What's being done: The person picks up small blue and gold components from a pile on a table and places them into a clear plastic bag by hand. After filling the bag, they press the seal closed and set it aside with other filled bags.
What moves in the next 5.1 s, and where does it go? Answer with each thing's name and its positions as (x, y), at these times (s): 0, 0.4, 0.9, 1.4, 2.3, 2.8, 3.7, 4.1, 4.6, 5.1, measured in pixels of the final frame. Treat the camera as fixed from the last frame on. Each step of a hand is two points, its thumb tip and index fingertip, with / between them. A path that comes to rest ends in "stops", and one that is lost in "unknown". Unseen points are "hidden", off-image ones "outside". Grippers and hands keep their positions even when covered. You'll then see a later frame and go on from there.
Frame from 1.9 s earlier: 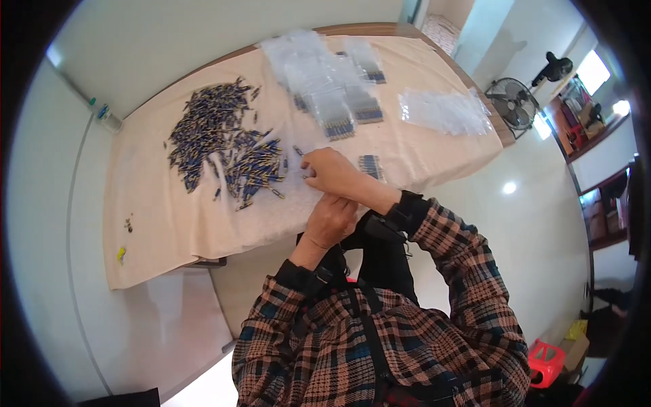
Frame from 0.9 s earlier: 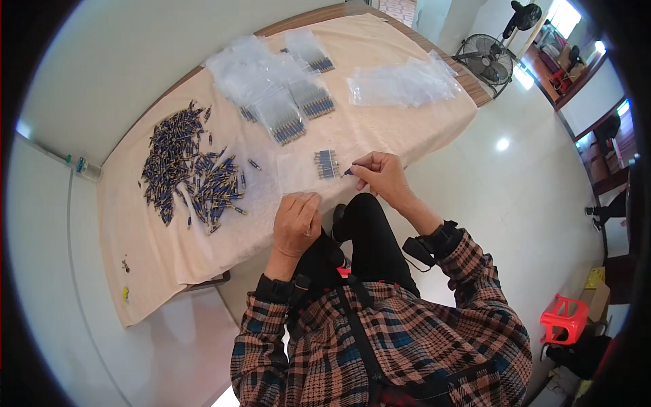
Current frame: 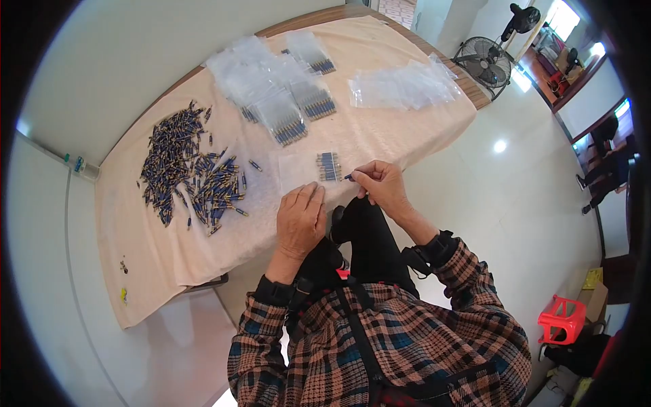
clear zip bag of blue and gold components: (310, 170) (310, 170) (310, 170) (310, 170) (308, 170) (320, 167) (323, 184) (324, 189) (326, 192) (326, 195)
small blue and gold component: (350, 177) (349, 173) (343, 176) (337, 172) hidden hidden hidden hidden hidden hidden
left hand: (320, 205)/(320, 189) (319, 205)/(320, 188) (319, 204)/(320, 190) (319, 206)/(321, 189) (318, 206)/(324, 188) (311, 165)/(317, 144) (305, 163)/(310, 156) (305, 166)/(309, 162) (304, 169)/(305, 169) (302, 171)/(301, 171)
right hand: (355, 174)/(356, 175) (355, 171)/(356, 172) (351, 175)/(351, 179) (347, 173)/(347, 171) (342, 180)/(343, 169) (344, 175)/(347, 168) (336, 159)/(327, 153) (335, 164)/(328, 156) stops

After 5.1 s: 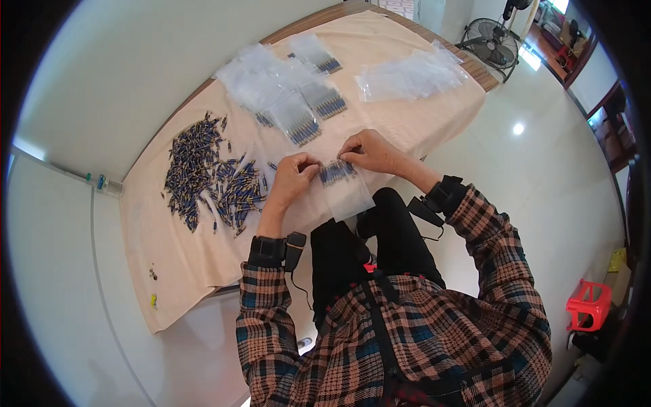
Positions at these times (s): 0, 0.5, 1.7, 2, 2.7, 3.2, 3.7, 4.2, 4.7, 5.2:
clear zip bag of blue and gold components: (344, 189) (342, 190) (346, 197) (346, 197) (342, 196) (344, 195) (338, 190) (315, 172) (298, 179) (324, 186)
left hand: (319, 168)/(318, 168) (320, 170)/(318, 169) (321, 176)/(318, 176) (324, 179)/(322, 178) (323, 176)/(320, 174) (328, 184)/(323, 174) (322, 175)/(312, 155) (320, 189)/(329, 177) (309, 186)/(318, 174) (332, 199)/(340, 190)
right hand: (346, 159)/(343, 156) (346, 160)/(344, 159) (342, 174)/(338, 169) (341, 175)/(336, 170) (339, 172)/(336, 168) (338, 171)/(338, 169) (332, 165)/(333, 167) (314, 146)/(311, 151) (330, 146)/(319, 132) (345, 165)/(334, 147)

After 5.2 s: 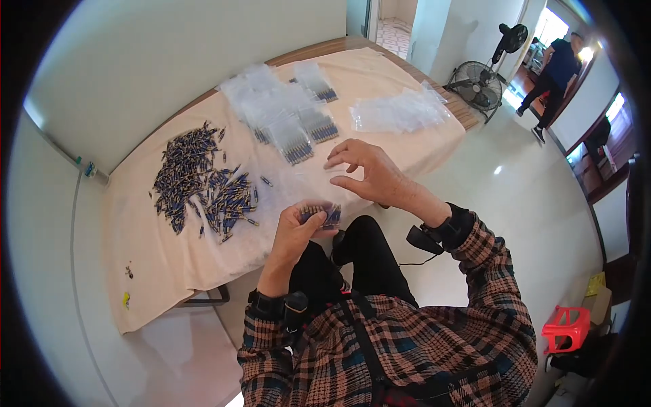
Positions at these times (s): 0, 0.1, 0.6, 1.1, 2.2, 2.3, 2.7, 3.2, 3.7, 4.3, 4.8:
clear zip bag of blue and gold components: (316, 198) (318, 204) (330, 211) (330, 214) (331, 221) (331, 221) (331, 225) (330, 221) (329, 225) (334, 236) (338, 240)
left hand: (323, 210)/(329, 204) (325, 215)/(331, 208) (332, 215)/(337, 213) (331, 216)/(335, 212) (331, 225)/(336, 222) (332, 225)/(336, 223) (333, 227)/(336, 222) (330, 223)/(335, 221) (333, 226)/(337, 223) (333, 239)/(339, 233) (337, 246)/(343, 239)
right hand: (338, 181)/(331, 164) (341, 187)/(335, 172) (348, 218)/(346, 205) (347, 215)/(344, 210) (341, 230)/(344, 226) (341, 230)/(344, 227) (345, 229)/(346, 222) (338, 226)/(342, 224) (342, 230)/(348, 224) (351, 237)/(350, 228) (354, 247)/(355, 236)

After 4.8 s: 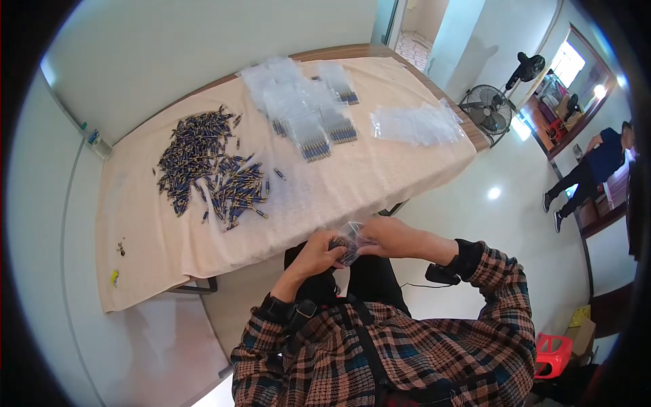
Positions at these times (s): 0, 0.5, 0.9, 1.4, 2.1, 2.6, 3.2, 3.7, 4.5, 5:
clear zip bag of blue and gold components: (348, 242) (348, 236) (345, 232) (344, 235) (343, 240) (345, 237) (328, 228) (331, 225) stops
small blue and gold component: hidden hidden hidden hidden hidden (360, 207) (370, 202) (350, 195) (350, 228) hidden
left hand: (345, 248)/(352, 242) (344, 247)/(348, 241) (342, 241)/(346, 235) (339, 244)/(343, 239) (340, 250)/(343, 245) (339, 248)/(344, 244) (324, 238)/(328, 234) (329, 237)/(332, 233) (337, 240)/(343, 232) (335, 237)/(342, 229)
right hand: (364, 251)/(365, 240) (365, 240)/(369, 230) (362, 228)/(369, 223) (367, 236)/(373, 230) (365, 239)/(366, 231) (367, 215)/(367, 214) (369, 208)/(362, 204) (357, 199)/(355, 191) (355, 217)/(355, 212) (349, 224)/(350, 218)

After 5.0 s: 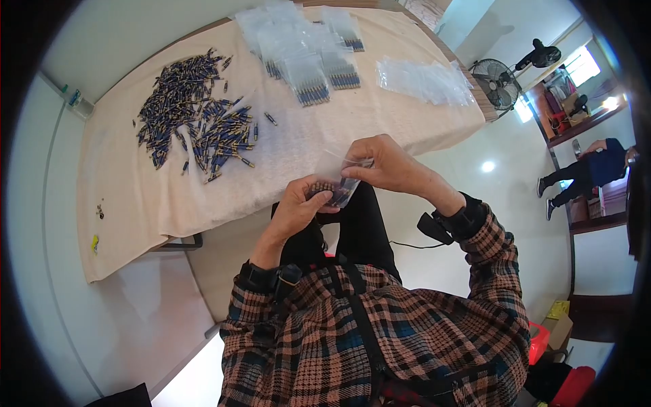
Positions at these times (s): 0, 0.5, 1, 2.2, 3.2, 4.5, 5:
clear zip bag of blue and gold components: (333, 180) (335, 186) (331, 181) (321, 178) (341, 176) (346, 31) (346, 31)
left hand: (331, 192)/(339, 183) (332, 194)/(338, 186) (336, 194)/(340, 185) (338, 191)/(342, 187) (357, 185)/(361, 181) (334, 177)/(341, 168) (336, 176)/(340, 167)
right hand: (348, 178)/(350, 172) (347, 193)/(350, 183) (341, 170)/(340, 164) (345, 184)/(341, 178) (360, 156)/(355, 144) (406, 38)/(412, 28) (404, 103)/(408, 94)

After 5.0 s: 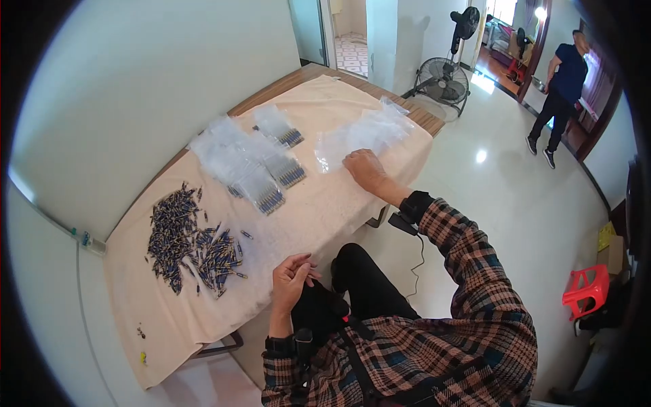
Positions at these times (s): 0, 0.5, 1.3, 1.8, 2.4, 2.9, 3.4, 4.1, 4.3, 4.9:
empty clear zip bag: (336, 154) (333, 209) (320, 269) (321, 270) (310, 250) (294, 256) (314, 267) (314, 263) (307, 266) (296, 254)
left hand: (306, 265)/(309, 255) (312, 257)/(320, 255) (309, 257)/(308, 265) (311, 258)/(303, 276) (317, 267)/(306, 282) (295, 266)/(292, 272) (315, 274)/(310, 279) (298, 279)/(292, 279) (272, 268)/(273, 267) (270, 255)/(272, 265)
right hand: (346, 172)/(346, 161) (357, 217)/(356, 213) (337, 276)/(324, 248) (326, 276)/(323, 260) (330, 262)/(330, 256) (323, 273)/(322, 267) (325, 265)/(323, 253) (323, 250)/(325, 247) (308, 250)/(310, 246) (298, 236)/(300, 228)

